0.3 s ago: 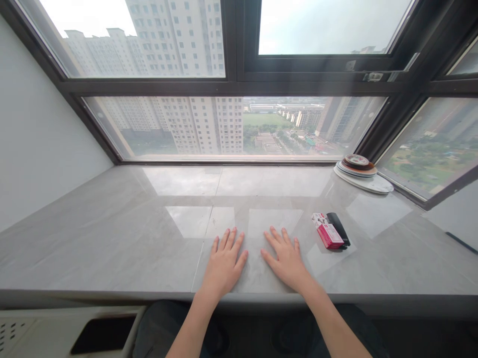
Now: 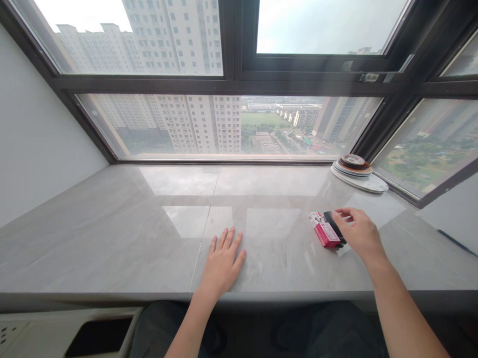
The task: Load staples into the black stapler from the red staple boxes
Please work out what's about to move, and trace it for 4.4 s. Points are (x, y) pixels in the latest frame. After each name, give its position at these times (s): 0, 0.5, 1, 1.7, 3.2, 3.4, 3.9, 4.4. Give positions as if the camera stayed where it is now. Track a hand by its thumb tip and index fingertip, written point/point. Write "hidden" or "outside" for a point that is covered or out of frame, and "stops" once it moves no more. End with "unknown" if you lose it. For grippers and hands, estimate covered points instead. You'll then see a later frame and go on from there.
black stapler: (335, 228) (297, 229) (257, 232) (270, 238) (245, 237) (245, 237) (266, 239) (265, 238)
red staple box: (327, 233) (287, 234) (238, 231) (205, 216) (197, 242) stops
red staple box: (326, 239) (287, 240) (255, 231) (213, 220) stops
red staple box: (326, 243) (287, 245) (272, 250) (247, 258) (247, 258) (247, 258) (247, 258) (251, 258)
small white printed box: (317, 218) (283, 218) (239, 218) (237, 213) stops
left hand: (243, 252)/(244, 234) (244, 249)/(243, 234) (246, 233)/(234, 217) (213, 217)/(204, 212) (249, 267)/(249, 241) (248, 265)/(248, 239) (241, 267)/(247, 254) (244, 267)/(245, 257)
right hand: (332, 216)/(334, 213) (297, 227)/(293, 228) (259, 228)/(257, 227) (273, 235)/(271, 234) (238, 238)/(246, 237) (239, 235)/(245, 236) (299, 233)/(290, 239) (259, 254)/(262, 263)

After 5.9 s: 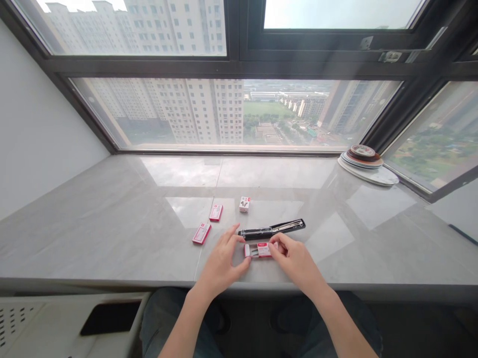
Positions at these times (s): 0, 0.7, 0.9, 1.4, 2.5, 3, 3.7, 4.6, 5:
black stapler: (270, 231) (272, 232) (269, 228) (255, 229) (275, 223) (267, 239) (199, 224) stops
red staple box: (216, 212) (216, 212) (216, 212) (216, 212) (227, 208) (235, 215) hidden (184, 214) (184, 214)
red staple box: (260, 250) (260, 251) (260, 251) (261, 252) hidden hidden hidden (188, 232) (188, 232)
small white printed box: (244, 204) (244, 204) (244, 204) (244, 204) (244, 204) (244, 215) (191, 213) stops
left hand: (246, 255)/(245, 248) (255, 249)/(256, 237) (255, 248)/(256, 238) (264, 260)/(264, 247) (239, 220)/(229, 200) (245, 228)/(246, 216) (192, 225)/(194, 214) (253, 240)/(250, 221) (252, 243)/(249, 223)
right hand: (274, 247)/(272, 251) (299, 235)/(300, 223) (286, 225)/(284, 219) (255, 231)/(256, 226) (272, 224)/(272, 219) (266, 238)/(267, 229) (201, 245)/(201, 219) (267, 243)/(267, 224) unknown

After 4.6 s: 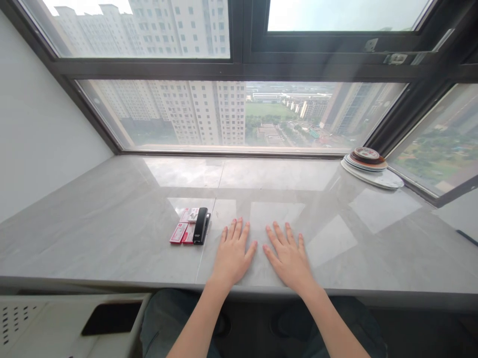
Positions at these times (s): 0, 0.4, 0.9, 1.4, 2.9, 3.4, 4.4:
left hand: (254, 243)/(252, 224) (253, 246)/(251, 225) (253, 247)/(250, 226) (253, 247)/(251, 226) (252, 247)/(250, 229) (252, 247)/(250, 228) (246, 250)/(253, 235)

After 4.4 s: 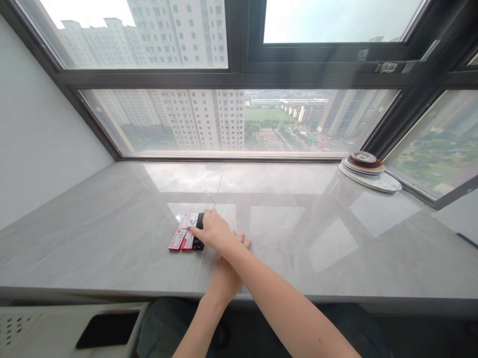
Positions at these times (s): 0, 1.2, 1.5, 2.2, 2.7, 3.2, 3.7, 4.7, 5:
black stapler: (199, 231) (264, 221) (264, 223) (264, 223) (264, 223) (264, 223) (264, 223) (276, 237) (275, 237)
red staple box: (187, 241) (187, 241) (187, 241) (252, 260) (268, 255) (260, 256) (266, 259) stops
silver strip of staples: hidden hidden hidden hidden hidden hidden (271, 256) (255, 240) (254, 240)
left hand: (246, 257)/(252, 242) (251, 246)/(249, 227) (235, 244)/(237, 230) (249, 265)/(251, 257) (254, 264)/(255, 245) (254, 265)/(256, 244) (250, 253)/(255, 249) (250, 249)/(249, 239) (250, 249)/(249, 239)
right hand: (193, 228)/(204, 218) (289, 209)/(281, 207) (307, 226)/(298, 222) (265, 254)/(261, 261) (281, 250)/(284, 254) (266, 253)/(265, 257) (278, 264)/(274, 254) (257, 240)/(253, 240) (257, 241)/(253, 239)

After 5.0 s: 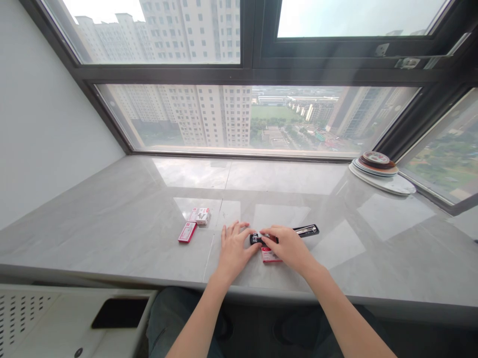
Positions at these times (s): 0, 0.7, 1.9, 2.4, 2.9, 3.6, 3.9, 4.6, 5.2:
red staple box: (187, 232) (187, 232) (187, 232) (187, 232) (187, 232) (214, 240) (241, 243) (270, 245) (267, 247)
left hand: (258, 245)/(257, 235) (259, 244)/(258, 235) (268, 265)/(296, 261) (268, 262)/(270, 235) (271, 262)/(271, 230) (214, 251)/(213, 233) (242, 255)/(244, 231) (272, 261)/(275, 237) (193, 221)/(199, 206)
right hand: (266, 237)/(262, 235) (305, 237)/(302, 242) (279, 222)/(281, 224) (281, 233)/(278, 228) (278, 236)/(275, 231) (279, 235)/(276, 233) stops

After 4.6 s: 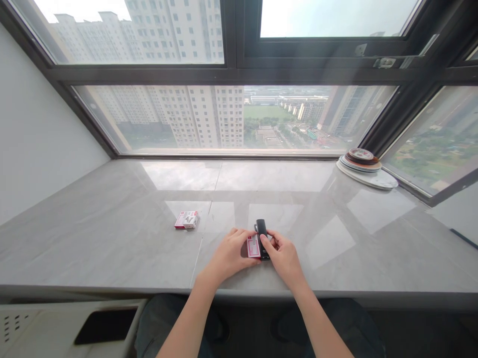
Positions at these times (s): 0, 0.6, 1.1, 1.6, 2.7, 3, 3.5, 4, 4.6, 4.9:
black stapler: (262, 239) (261, 239) (260, 239) (260, 239) (261, 240) (258, 240) (298, 228) (328, 223) stops
red staple box: (181, 220) (179, 219) (223, 245) (250, 244) (250, 245) (249, 247) (291, 234) (321, 230) stops
small white printed box: (191, 219) (191, 219) (191, 219) (191, 219) (248, 226) (248, 228) (285, 217) (314, 213) (309, 213) (309, 213)
left hand: (258, 261)/(260, 237) (179, 225)/(185, 210) (224, 258)/(224, 237) (258, 264)/(257, 236) (240, 223)/(244, 220) (242, 223)/(247, 224) (280, 215)/(278, 217) (307, 206)/(302, 209) (227, 238)/(231, 232) (242, 247)/(245, 228)
right hand: (265, 236)/(264, 235) (263, 236)/(263, 235) (262, 237)/(263, 235) (262, 238)/(261, 234) (256, 260)/(258, 237) (255, 262)/(255, 241) (297, 248)/(293, 240) (327, 244)/(323, 232) (259, 250)/(257, 229) unknown

